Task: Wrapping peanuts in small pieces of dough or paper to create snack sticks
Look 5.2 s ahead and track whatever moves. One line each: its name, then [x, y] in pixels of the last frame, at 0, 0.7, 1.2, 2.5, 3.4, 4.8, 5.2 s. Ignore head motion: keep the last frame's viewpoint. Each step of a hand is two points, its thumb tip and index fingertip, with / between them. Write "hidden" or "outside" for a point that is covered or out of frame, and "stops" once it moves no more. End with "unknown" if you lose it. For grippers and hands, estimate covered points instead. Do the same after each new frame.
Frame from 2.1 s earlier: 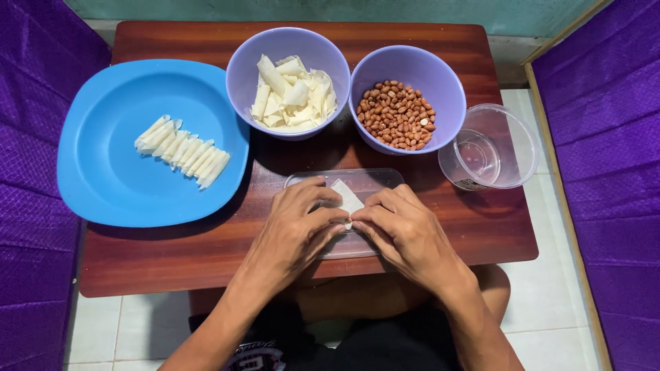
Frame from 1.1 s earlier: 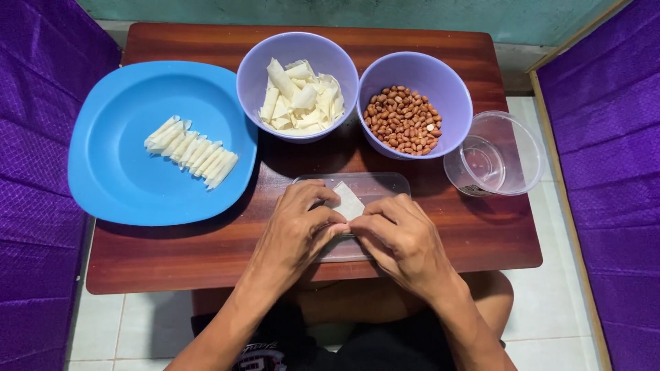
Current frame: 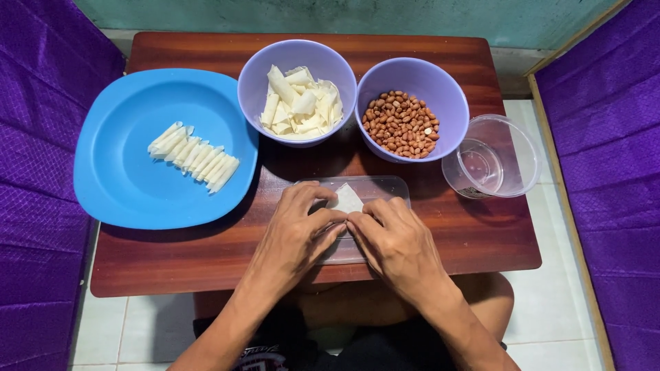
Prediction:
white dough wrapper rolled into a stick: [348, 200] [346, 199] [345, 198] [351, 198] [351, 201] [349, 228] [353, 233]
left hand: [343, 225]/[344, 220] [341, 222]/[343, 217] [342, 218]/[341, 216] [344, 213]/[339, 210] [346, 217]/[341, 210] [359, 244]/[342, 231] [362, 259]/[356, 241]
right hand: [352, 224]/[350, 222] [352, 222]/[348, 220] [352, 216]/[349, 210] [349, 212]/[350, 212] [350, 211]/[352, 210] [359, 249]/[347, 233] [356, 249]/[351, 246]

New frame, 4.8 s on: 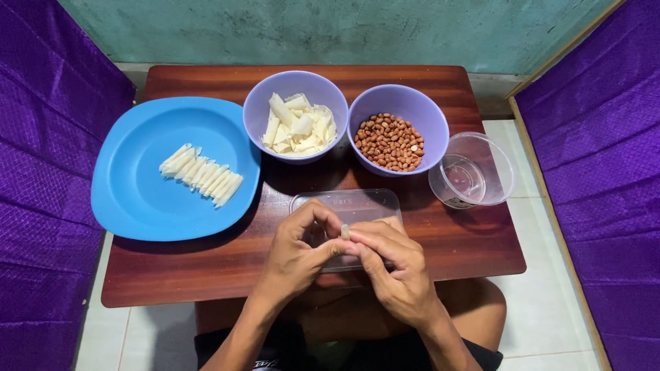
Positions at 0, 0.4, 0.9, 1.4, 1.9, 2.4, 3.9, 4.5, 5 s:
white dough wrapper rolled into a stick: [345, 232] [349, 237] [344, 233] [360, 230] [357, 226] [353, 237] [310, 227] [241, 200] [182, 169]
left hand: [355, 247]/[339, 235] [358, 260]/[352, 244] [343, 238]/[348, 230] [361, 238]/[361, 208] [358, 235]/[360, 198] [359, 246]/[366, 228] [247, 224]/[242, 200] [226, 252]/[219, 224] [131, 174]/[134, 170]
right hand: [355, 250]/[344, 237] [352, 252]/[348, 249] [351, 245]/[350, 233] [373, 233]/[369, 234] [365, 238]/[362, 233] [354, 254]/[346, 249] [305, 237]/[298, 236] [217, 201]/[207, 201] [166, 161]/[170, 162]

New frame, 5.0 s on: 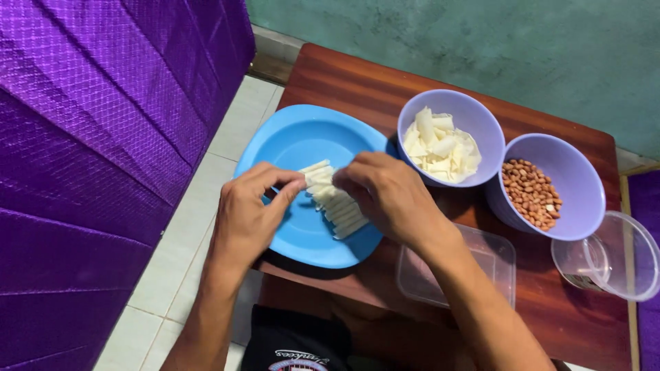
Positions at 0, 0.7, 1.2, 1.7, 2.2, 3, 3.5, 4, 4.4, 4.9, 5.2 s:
white dough wrapper rolled into a stick: [319, 177] [310, 166] [309, 165] [300, 171] stops
triangular white dough wrapper: hidden hidden hidden hidden [449, 158] [509, 269] [506, 299] [505, 281] [505, 290] stops
left hand: [303, 184]/[305, 181] [292, 165]/[301, 164] [292, 162]/[302, 159] [380, 164]/[389, 159] [427, 172]/[435, 135] [500, 267]/[507, 272] [504, 290]/[515, 265] [509, 295]/[512, 287] [512, 286]/[487, 291] [511, 280]/[510, 282] [504, 280]/[497, 285]
right hand: [342, 184]/[343, 185] [316, 157]/[320, 159] [325, 159]/[321, 160] [438, 153]/[433, 148] [458, 157]/[453, 153] [511, 274]/[510, 259] [514, 281]/[507, 275] [516, 286]/[508, 285] [520, 281]/[502, 286] [538, 278]/[510, 288] [524, 278]/[508, 273]

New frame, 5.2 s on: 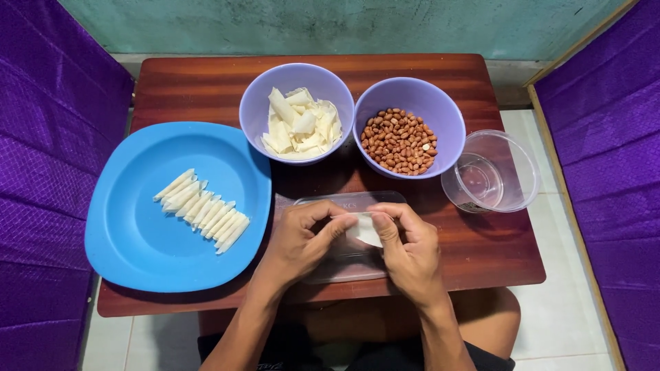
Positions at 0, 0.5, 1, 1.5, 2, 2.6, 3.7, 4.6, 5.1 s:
triangular white dough wrapper: [364, 229] [364, 226] [368, 236] [370, 236] [360, 248] [364, 247] [360, 234] [371, 233] [367, 248]
left hand: [355, 223]/[355, 230] [343, 215]/[340, 236] [357, 227]/[350, 235] [348, 249]/[368, 219] [349, 248]/[357, 231] [353, 252]/[358, 237] [352, 236]/[360, 221] [367, 241]/[370, 235] [361, 256]/[365, 221]
right hand: [373, 214]/[363, 214] [379, 214]/[373, 234] [377, 233]/[380, 208] [394, 251]/[377, 223] [374, 249]/[374, 228] [375, 260]/[369, 246] [371, 241]/[359, 231] [374, 229]/[374, 211] [379, 250]/[375, 235]

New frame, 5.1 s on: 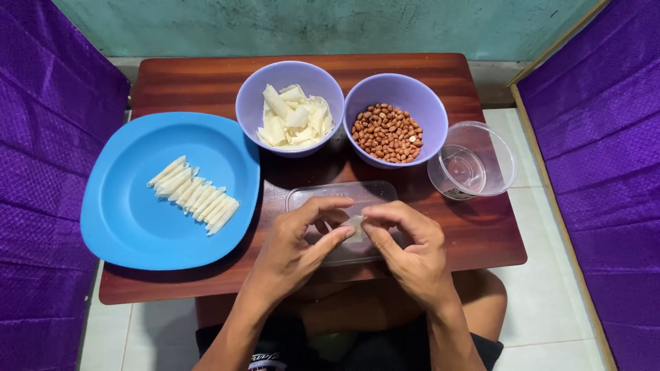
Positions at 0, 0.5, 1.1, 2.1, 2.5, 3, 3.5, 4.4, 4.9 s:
triangular white dough wrapper: [355, 229] [352, 230] [345, 227] [349, 215] stops
left hand: [350, 237]/[352, 203] [346, 235]/[348, 197] [329, 238]/[332, 232] [370, 139]/[370, 141] [369, 142]/[373, 144] [363, 146]/[377, 122] [364, 146]/[378, 122] [353, 163]/[361, 131] [339, 246]/[341, 239]
right hand: [366, 231]/[362, 217] [360, 219]/[362, 195] [354, 232]/[348, 229] [379, 133]/[375, 125] [418, 110]/[408, 108] [396, 126]/[398, 127] [390, 132]/[389, 133] [399, 200]/[385, 182] [352, 247]/[342, 235]

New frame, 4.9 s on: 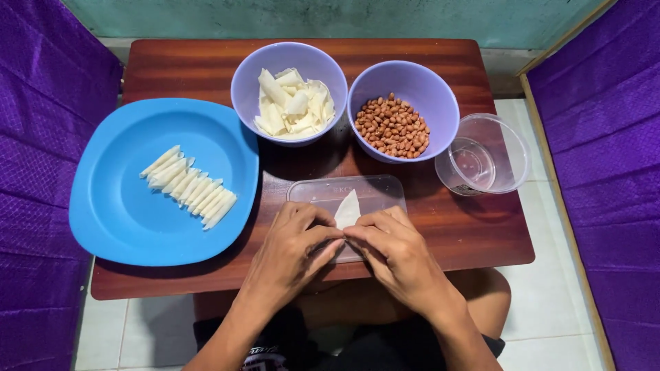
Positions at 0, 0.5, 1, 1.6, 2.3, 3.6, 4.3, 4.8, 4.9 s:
right hand: [353, 246]/[343, 233] [353, 248]/[354, 227] [355, 242]/[353, 230] [354, 241]/[351, 229] [352, 235]/[350, 225] [351, 232]/[350, 221] [349, 231]/[357, 231] [352, 232]/[359, 230] [354, 236]/[355, 226]

